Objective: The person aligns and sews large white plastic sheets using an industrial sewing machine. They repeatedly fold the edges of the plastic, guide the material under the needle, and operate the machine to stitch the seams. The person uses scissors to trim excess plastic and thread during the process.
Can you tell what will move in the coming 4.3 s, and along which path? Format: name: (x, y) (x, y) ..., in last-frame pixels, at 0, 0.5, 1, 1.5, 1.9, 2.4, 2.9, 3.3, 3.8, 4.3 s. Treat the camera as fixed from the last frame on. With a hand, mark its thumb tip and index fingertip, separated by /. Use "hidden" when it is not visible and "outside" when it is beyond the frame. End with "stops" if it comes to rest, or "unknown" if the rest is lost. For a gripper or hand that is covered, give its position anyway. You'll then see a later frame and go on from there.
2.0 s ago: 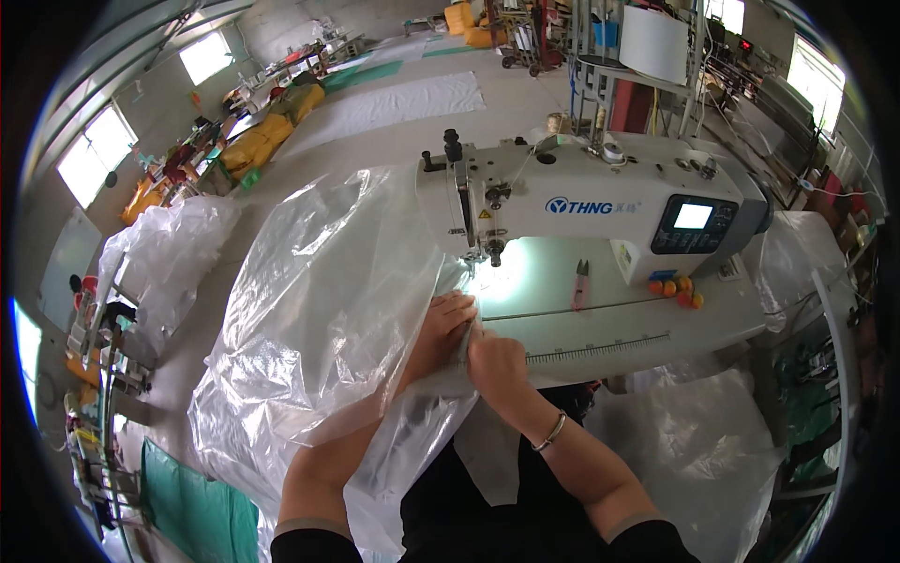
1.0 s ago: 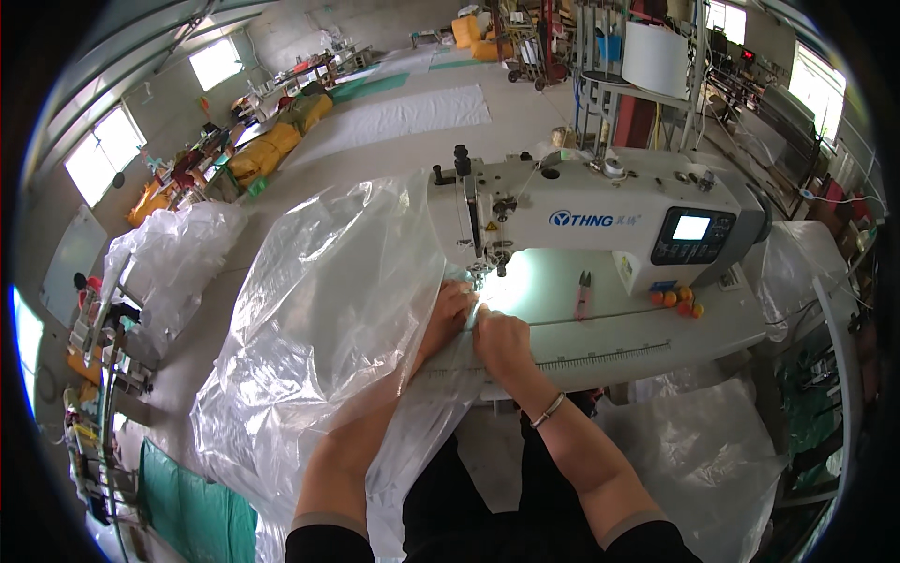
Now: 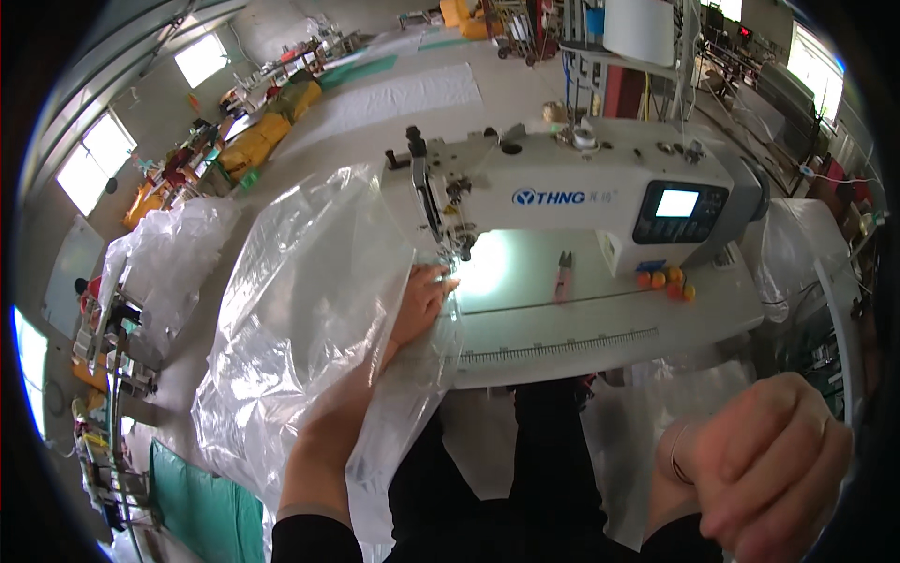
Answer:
large translucent plastic sheet: (316, 335) (319, 327) (315, 334) (314, 339) (319, 343) (323, 341) (321, 342) (317, 350) (314, 371) (316, 365)
left hand: (439, 294)/(458, 282) (442, 293)/(462, 280) (439, 295)/(458, 280) (432, 344)/(452, 329) (436, 362)/(447, 344) (458, 312)/(447, 282) (462, 348)/(452, 313) (447, 402)/(446, 365) (405, 490)/(409, 461) (423, 335)/(424, 292)
right hand: outside (764, 150)/(773, 149) (770, 188)/(769, 190) (703, 268)/(704, 261) (473, 381)/(455, 348) (465, 383)/(457, 364) (462, 425)/(456, 405) (468, 440)/(448, 417) (425, 405)/(404, 385) (424, 466)/(411, 447)

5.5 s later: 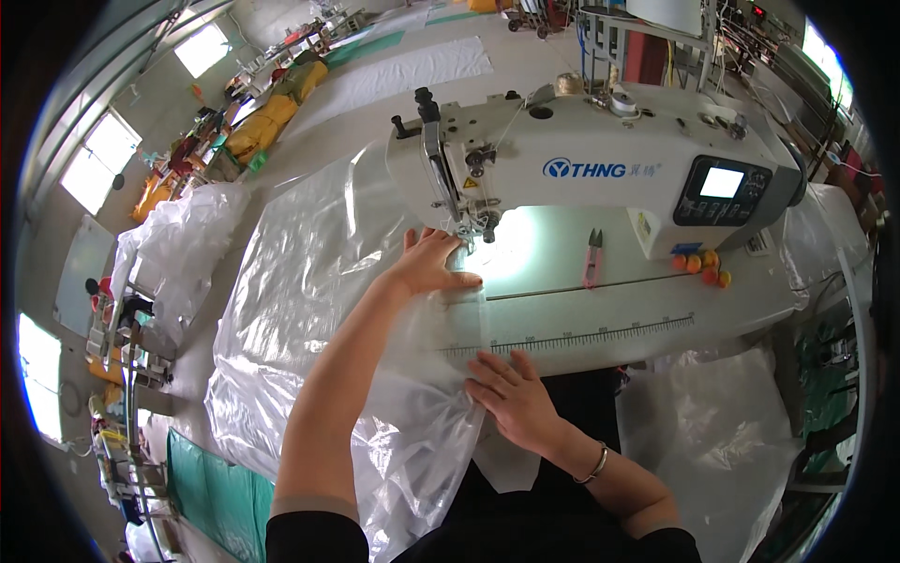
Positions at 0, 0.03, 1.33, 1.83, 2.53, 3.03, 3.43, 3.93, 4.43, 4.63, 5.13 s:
left hand: (476, 288)/(464, 241) (475, 288)/(464, 241) (428, 329)/(425, 329) (454, 225)/(456, 228) (459, 207)/(464, 219) (483, 228)/(479, 236) (484, 227)/(484, 237) (501, 236)/(498, 248) (471, 231)/(476, 240) (478, 232)/(482, 233) (507, 258)/(509, 260)
right hand: (489, 404)/(469, 387) (487, 404)/(467, 386) (456, 276)/(451, 273) (462, 314)/(465, 312) (490, 219)/(479, 211) (489, 211)/(482, 208) (490, 210)/(485, 208) (496, 208)/(487, 206) (496, 211)/(486, 210) (494, 212)/(485, 211) (484, 231)/(482, 225)

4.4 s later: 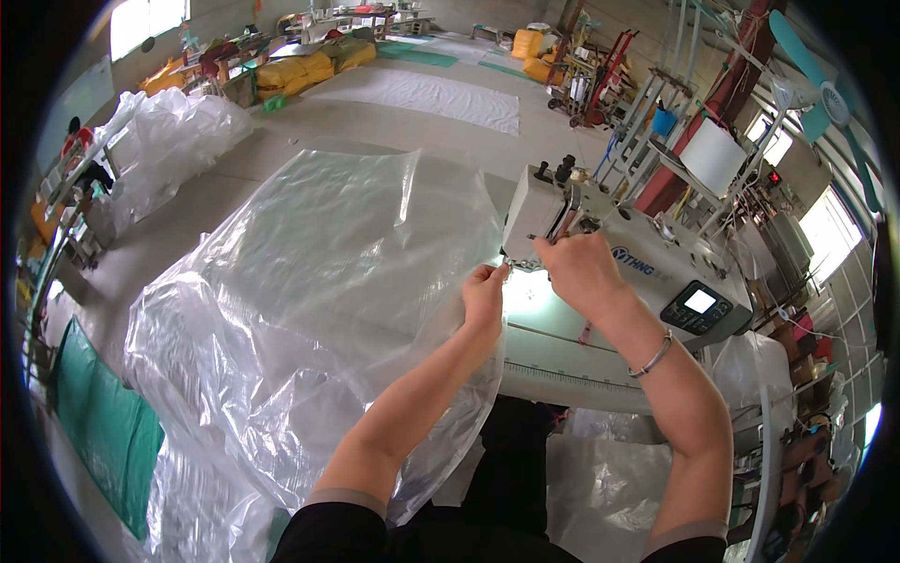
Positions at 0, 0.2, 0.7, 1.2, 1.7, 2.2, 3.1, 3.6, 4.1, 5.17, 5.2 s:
pink thread snips: (586, 331) (586, 331) (586, 331) (586, 331) (588, 319) (538, 328) (573, 310) stops
left hand: (508, 267)/(508, 276) (511, 269)/(511, 272) (529, 299)/(528, 301) (514, 332)/(530, 320) (485, 320)/(483, 320) (481, 314)/(480, 311) (489, 279)/(487, 276) (487, 274)/(486, 273) (487, 272)/(487, 268) stops
right hand: (558, 261)/(552, 258) (557, 261)/(552, 258) (544, 272)/(545, 266) (518, 340)/(517, 344) (582, 315)/(590, 321) (538, 335)/(542, 328) (530, 271)/(534, 275) (528, 264)/(529, 266) (524, 264)/(526, 265) (502, 274)/(508, 273) (501, 273)/(512, 275)

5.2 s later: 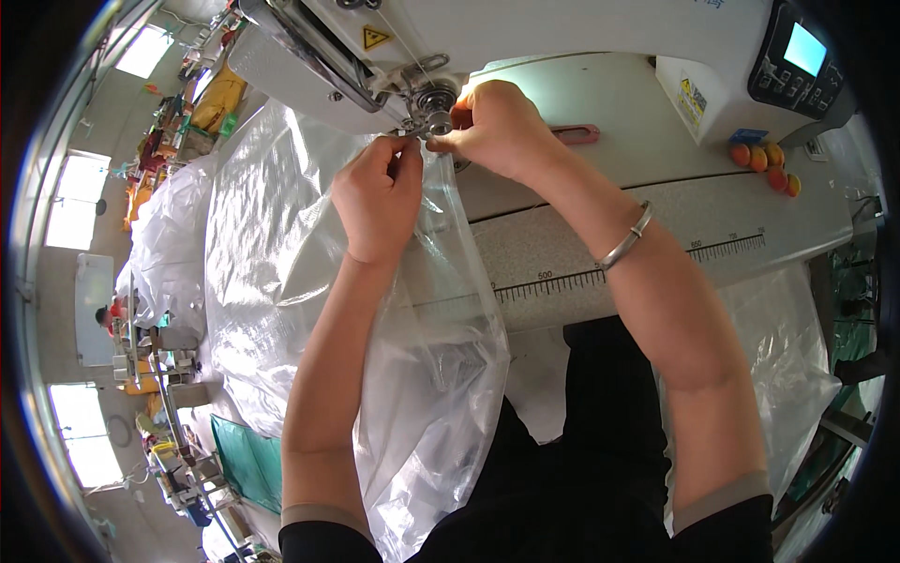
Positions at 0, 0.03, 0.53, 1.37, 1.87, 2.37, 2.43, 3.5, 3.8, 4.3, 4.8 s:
left hand: (412, 148)/(409, 147) (412, 148)/(409, 147) (414, 147)/(409, 149) (436, 203)/(440, 195) (427, 163)/(423, 161) (419, 156)/(414, 156) stops
right hand: (438, 145)/(451, 134) (434, 144)/(457, 134) (436, 133)/(468, 132) (490, 198)/(494, 197) (469, 123)/(489, 131) (467, 119)/(490, 126) (466, 119)/(491, 125) (462, 120)/(488, 127) (464, 119)/(489, 126) (458, 120)/(467, 133) (463, 121)/(471, 134)

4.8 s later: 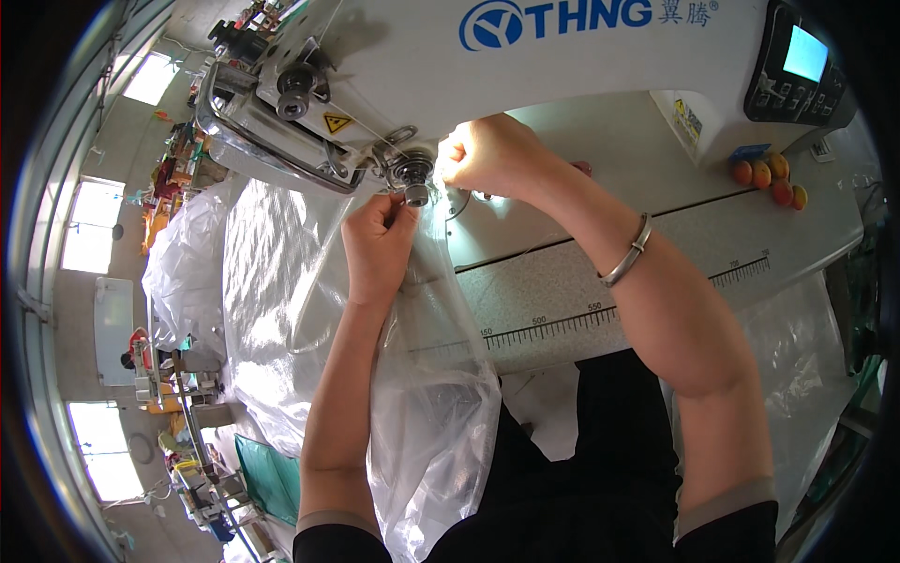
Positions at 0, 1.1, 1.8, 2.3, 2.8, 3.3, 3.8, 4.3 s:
large translucent plastic sheet: (352, 349) (352, 349) (352, 349) (352, 349) (332, 359) (329, 339) (330, 349) (324, 358)
left hand: (413, 201)/(410, 200) (414, 202)/(412, 199) (424, 199)/(418, 192) (456, 289)/(466, 273) (475, 302)/(485, 283) (468, 256)/(472, 244) (460, 416)/(458, 376) (479, 373)/(473, 333)
right hand: (453, 163)/(463, 175) (455, 176)/(471, 177) (453, 184)/(459, 185) (471, 332)/(485, 323) (475, 394)/(468, 399) (468, 368)/(460, 383) (472, 420)/(471, 431) (482, 422)/(484, 433)

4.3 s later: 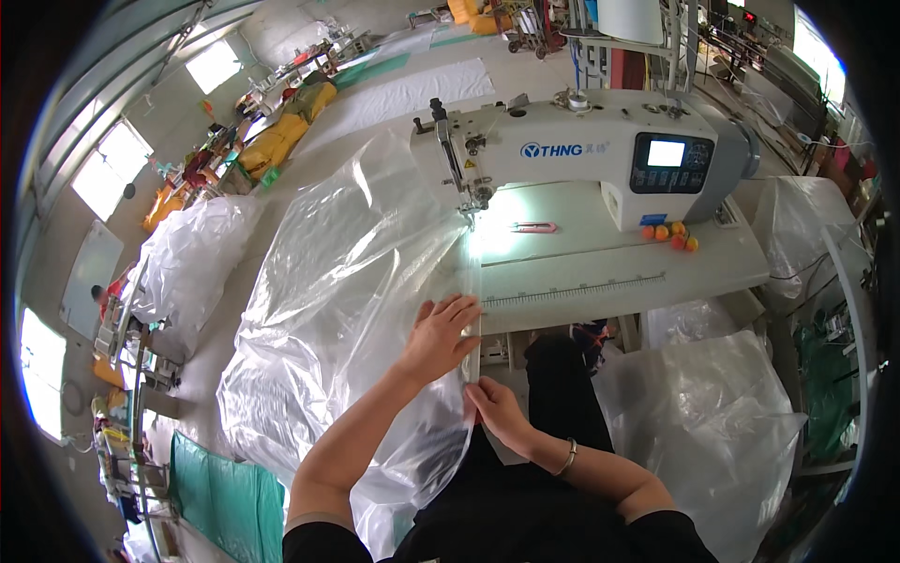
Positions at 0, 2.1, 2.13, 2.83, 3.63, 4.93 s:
large translucent plastic sheet: (352, 327) (354, 322) (355, 323) (363, 327) (353, 324) (372, 306)
left hand: (476, 342)/(478, 311) (467, 284)/(470, 261) (465, 284)/(469, 261) (471, 315)/(474, 275) (456, 270)/(460, 248) (370, 244)/(372, 216)
right hand: (469, 386)/(468, 399) (469, 350)/(470, 352) (466, 353)/(467, 355) (503, 384)/(504, 360) (486, 270)/(488, 252) (487, 260)/(486, 259)

